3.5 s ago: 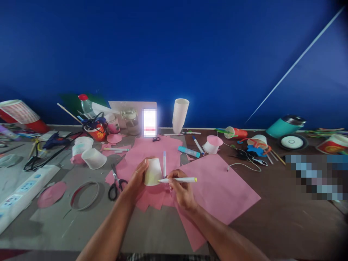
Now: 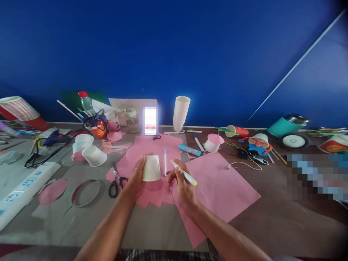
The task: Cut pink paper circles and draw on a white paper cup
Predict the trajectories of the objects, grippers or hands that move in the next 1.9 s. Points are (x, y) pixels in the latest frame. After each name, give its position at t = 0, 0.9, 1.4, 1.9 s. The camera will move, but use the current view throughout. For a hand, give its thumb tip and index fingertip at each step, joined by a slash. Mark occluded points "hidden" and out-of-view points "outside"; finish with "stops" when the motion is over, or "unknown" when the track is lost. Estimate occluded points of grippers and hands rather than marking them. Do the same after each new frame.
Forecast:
white marker with yellow end: (184, 173) (171, 178) (175, 175) (180, 178)
right hand: (177, 169)/(170, 164) (165, 180)/(163, 167) (169, 176)/(167, 166) (173, 176)/(170, 165)

